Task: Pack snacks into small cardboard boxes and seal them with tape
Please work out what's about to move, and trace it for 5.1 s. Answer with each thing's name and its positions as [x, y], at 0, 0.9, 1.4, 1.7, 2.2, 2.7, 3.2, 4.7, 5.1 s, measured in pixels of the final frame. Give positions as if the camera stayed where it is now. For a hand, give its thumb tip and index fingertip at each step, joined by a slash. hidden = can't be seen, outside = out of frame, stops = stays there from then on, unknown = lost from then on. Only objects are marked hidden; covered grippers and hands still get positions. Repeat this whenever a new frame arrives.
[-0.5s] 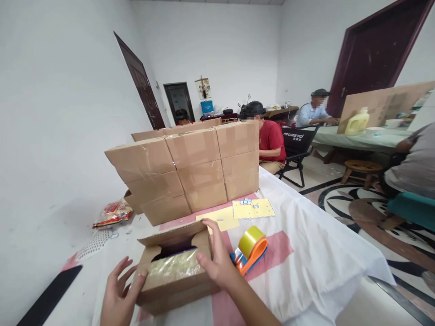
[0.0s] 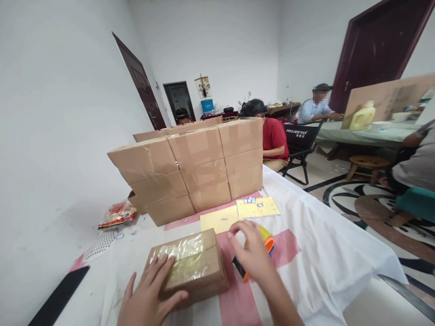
orange and blue tape dispenser with yellowish tape roll: [254, 250] [255, 242] [244, 250] [250, 239] [257, 237] [258, 233] [253, 230] [245, 246] [250, 241]
left hand: [174, 285]/[172, 259] [188, 283]/[174, 256] [245, 270]/[250, 283] [249, 267]/[251, 289] [249, 280]/[252, 304] [247, 278]/[250, 301] [243, 282]/[246, 305] [245, 283]/[244, 312] [245, 283]/[248, 296]
right hand: [230, 234]/[232, 239] [248, 222]/[251, 230] [254, 239]/[241, 253] [261, 227]/[256, 245] [273, 212]/[269, 228] [275, 212]/[269, 229] [267, 215]/[266, 234] [251, 215]/[248, 230] [257, 213]/[256, 228]

